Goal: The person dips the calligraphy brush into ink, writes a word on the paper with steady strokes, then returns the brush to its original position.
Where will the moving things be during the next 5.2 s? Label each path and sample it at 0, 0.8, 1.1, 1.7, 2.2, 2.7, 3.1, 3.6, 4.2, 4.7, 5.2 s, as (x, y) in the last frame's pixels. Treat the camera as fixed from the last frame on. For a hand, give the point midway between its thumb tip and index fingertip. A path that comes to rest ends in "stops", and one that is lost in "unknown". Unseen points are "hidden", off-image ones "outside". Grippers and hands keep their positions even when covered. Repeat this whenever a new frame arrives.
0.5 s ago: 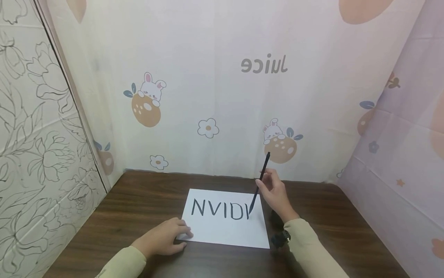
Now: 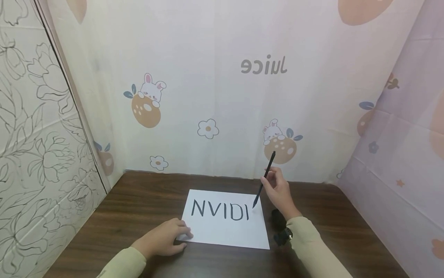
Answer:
black calligraphy brush: (264, 181) (265, 180) (264, 181) (262, 184) (262, 185) (261, 187) (260, 189) (260, 191) (260, 192) (263, 185) (267, 180)
right hand: (271, 175) (272, 176) (271, 177) (270, 180) (269, 181) (267, 183) (266, 185) (266, 186) (266, 187) (270, 180) (275, 176)

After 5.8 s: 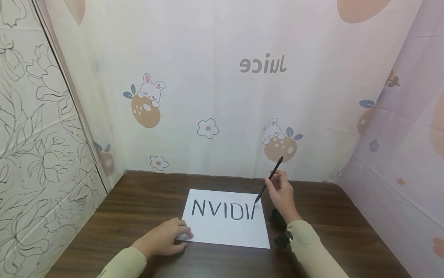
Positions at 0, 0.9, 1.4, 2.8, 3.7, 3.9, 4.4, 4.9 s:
black calligraphy brush: (268, 181) (269, 184) (268, 185) (269, 189) (270, 191) (271, 189) (270, 185) (267, 185)
right hand: (276, 177) (276, 180) (275, 181) (276, 185) (276, 186) (277, 185) (277, 180) (274, 180)

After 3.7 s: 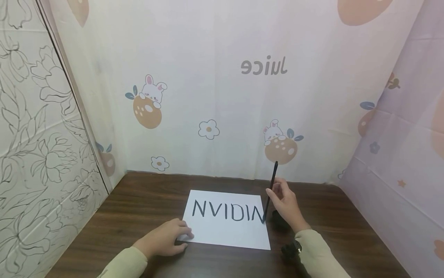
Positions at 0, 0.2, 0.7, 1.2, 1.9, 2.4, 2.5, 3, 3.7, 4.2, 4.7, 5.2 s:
black calligraphy brush: (271, 192) (271, 191) (270, 186) (267, 186) (268, 187) (270, 188) (270, 188) (274, 183) (284, 180) (290, 188) (300, 199) (300, 206)
right hand: (277, 187) (277, 186) (278, 181) (275, 181) (275, 183) (276, 183) (277, 183) (282, 178) (290, 173) (296, 179) (305, 187) (304, 195)

